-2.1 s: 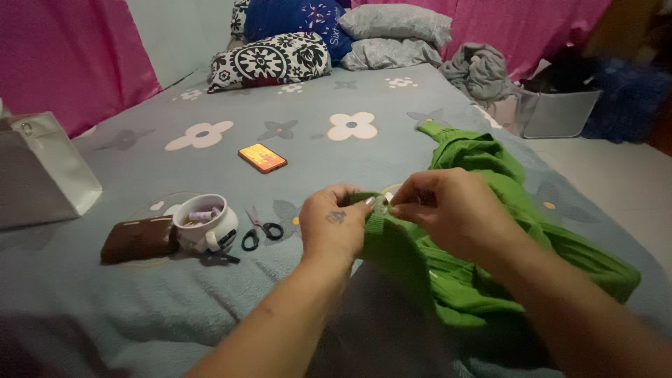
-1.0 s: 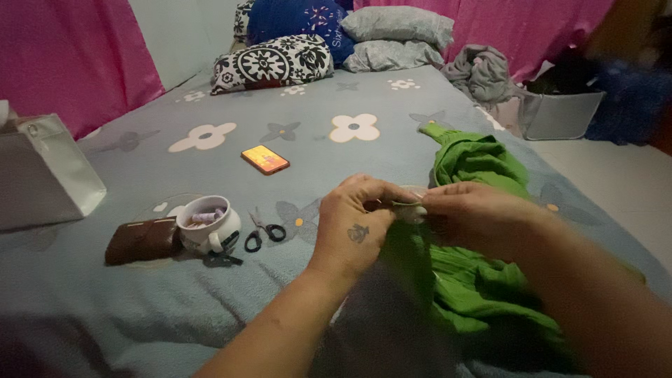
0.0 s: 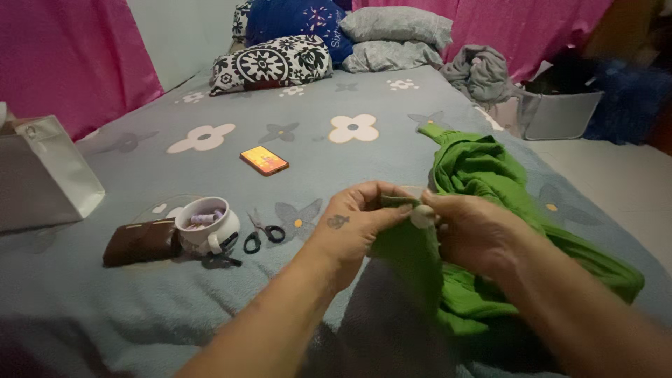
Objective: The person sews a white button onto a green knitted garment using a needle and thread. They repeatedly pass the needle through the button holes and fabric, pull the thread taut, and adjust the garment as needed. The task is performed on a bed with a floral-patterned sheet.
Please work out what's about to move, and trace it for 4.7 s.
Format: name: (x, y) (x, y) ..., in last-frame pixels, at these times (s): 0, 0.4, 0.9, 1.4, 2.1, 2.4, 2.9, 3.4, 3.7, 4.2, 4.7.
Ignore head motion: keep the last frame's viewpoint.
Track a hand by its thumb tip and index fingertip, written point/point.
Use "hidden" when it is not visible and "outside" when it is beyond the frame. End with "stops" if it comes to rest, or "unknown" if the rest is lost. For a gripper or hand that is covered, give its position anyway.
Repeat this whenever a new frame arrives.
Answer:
white button: (422, 216) (409, 214) (407, 214) (407, 214) (407, 211) (408, 211) (408, 210) (412, 211) (417, 215) stops
sewing needle with thread: hidden (439, 189) (499, 185) hidden hidden hidden hidden hidden (532, 196) (438, 201) (427, 213)
left hand: (406, 207)/(410, 200) (395, 206)/(398, 200) (391, 207)/(398, 201) (391, 207)/(394, 201) (392, 202)/(398, 197) (391, 203)/(395, 196) (389, 201)/(395, 195) (396, 204)/(400, 199) (405, 205)/(412, 199) (404, 205)/(409, 201) (404, 206)/(406, 200)
right hand: (430, 194)/(414, 209) (467, 180)/(453, 181) (506, 175)/(512, 178) (539, 182)/(538, 184) (565, 232)/(561, 216) (572, 207)/(580, 208) (591, 203)/(585, 208) (589, 201)/(586, 207) (544, 181)/(542, 192) (443, 201)/(438, 203) (426, 225)/(418, 221)

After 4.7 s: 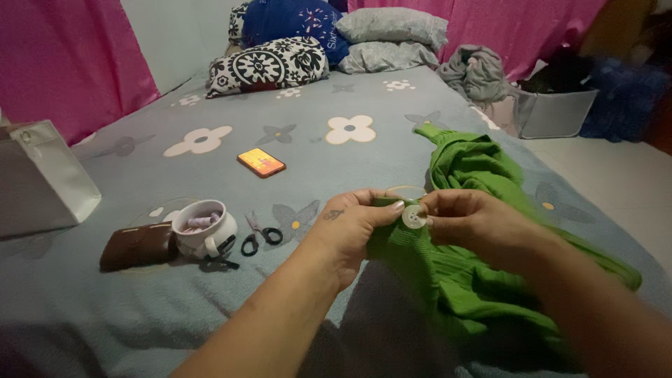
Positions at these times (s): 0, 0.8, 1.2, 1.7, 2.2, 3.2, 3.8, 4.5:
left hand: (401, 206)/(403, 200) (401, 215)/(400, 202) (402, 219)/(403, 206) (411, 218)/(405, 200) (408, 221)/(408, 202) (399, 214)/(393, 193) (385, 214)/(378, 202) (384, 218)/(380, 208)
right hand: (423, 225)/(416, 221) (417, 225)/(409, 227) (423, 225)/(414, 226) (425, 222)/(416, 223) (427, 220)/(421, 220) (425, 212)/(419, 200) (401, 219)/(399, 211) (400, 217)/(401, 209)

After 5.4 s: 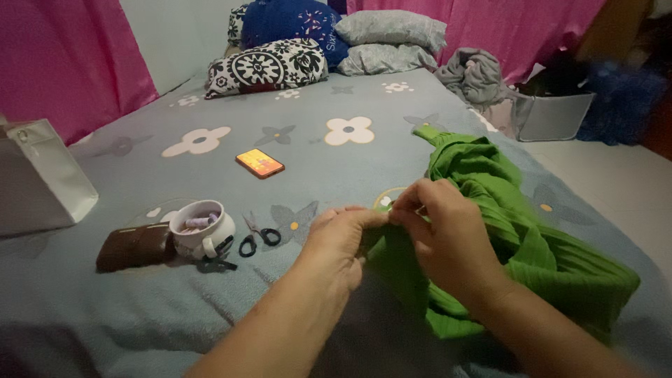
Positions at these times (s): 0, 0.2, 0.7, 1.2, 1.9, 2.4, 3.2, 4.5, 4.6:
green knitted garment: (486, 250) (487, 248) (489, 250) (494, 248) (489, 242) (484, 239) (486, 241) (472, 242) (472, 242)
left hand: (384, 215)/(366, 206) (386, 218)/(378, 207) (391, 218)/(361, 206) (387, 208)/(356, 195) (385, 184)/(390, 184) (374, 187)/(374, 185) (376, 184)/(366, 188) (363, 186)/(358, 184) (361, 185)/(358, 185)
right hand: (398, 217)/(403, 210) (399, 217)/(404, 209) (405, 210)/(408, 207) (398, 204)/(404, 196) (397, 174)/(402, 173) (386, 179)/(390, 175) (391, 178)/(389, 174) (454, 159)/(457, 161) (464, 159)/(467, 161)

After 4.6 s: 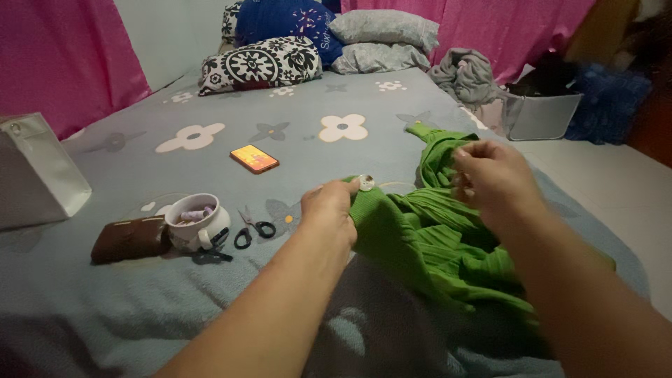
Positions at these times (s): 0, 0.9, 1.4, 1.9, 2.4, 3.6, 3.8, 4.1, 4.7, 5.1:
white button: (365, 183) (351, 182) (349, 181) (362, 180) (374, 182) (378, 187) (377, 188) stops
sewing needle with thread: (455, 151) (492, 152) (517, 154) (458, 166) (393, 180) (385, 187) (383, 189) stops
left hand: (355, 179)/(352, 178) (338, 179)/(339, 179) (335, 180)/(337, 179) (349, 175)/(352, 172) (360, 176)/(359, 172) (374, 179)/(361, 176) (372, 184)/(359, 178) stops
right hand: (455, 152)/(457, 155) (492, 153)/(498, 155) (518, 155)/(525, 155) (494, 157)/(495, 153) (399, 180)/(406, 176) (391, 193)/(396, 184) (390, 195)/(394, 186) (388, 194)/(394, 187) stops

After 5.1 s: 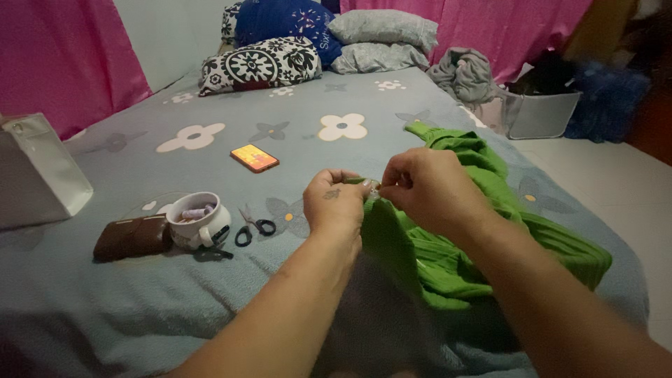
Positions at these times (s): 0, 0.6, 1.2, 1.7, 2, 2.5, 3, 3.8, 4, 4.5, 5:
white button: (372, 190) (368, 187) (369, 188) (381, 187) (395, 188) (400, 193) (404, 196) (404, 193) (400, 192) (396, 190) (395, 190)
sewing needle with thread: (378, 190) (373, 191) (373, 189) hidden hidden hidden hidden (440, 167) (452, 160) (445, 169) (412, 194)
left hand: (370, 184)/(358, 177) (367, 184)/(356, 180) (366, 184)/(355, 178) (380, 180)/(369, 171) (388, 179)/(378, 167) (396, 183)/(387, 171) (403, 184)/(390, 173) (399, 183)/(389, 170) (397, 182)/(387, 172) (391, 180)/(384, 169) (388, 183)/(383, 170)
right hand: (383, 196)/(388, 186) (378, 197)/(383, 188) (379, 192)/(382, 186) (385, 187)/(389, 175) (405, 163)/(388, 176) (410, 197)/(393, 193) (409, 202)/(393, 195) (462, 153)/(448, 159) (465, 150)/(459, 158) (447, 165)/(458, 176) (416, 198)/(410, 203)

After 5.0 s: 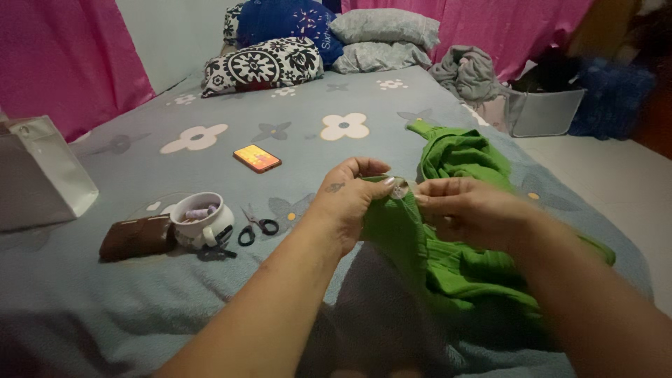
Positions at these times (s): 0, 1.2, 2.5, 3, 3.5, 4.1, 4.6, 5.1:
green knitted garment: (468, 236) (468, 232) (486, 228) (488, 229) (488, 228) (488, 228) (475, 234) (474, 238)
white button: (398, 189) (400, 189) (425, 197) (428, 198) (424, 198) (422, 197) (414, 199) (410, 202)
sewing needle with thread: (416, 193) (443, 183) hidden hidden hidden hidden (427, 191) (422, 202)
left hand: (391, 182)/(386, 169) (394, 180)/(387, 166) (419, 191)/(413, 174) (422, 200)/(413, 174) (424, 194)/(413, 173) (416, 190)/(406, 172) (405, 189)/(397, 173) (403, 190)/(394, 173)
right hand: (420, 197)/(413, 202) (447, 186)/(457, 192) (421, 204)/(435, 208) (436, 189)/(426, 198) (427, 200)/(421, 201) (416, 211)/(415, 203) (433, 185)/(429, 192) (420, 209)/(410, 207)

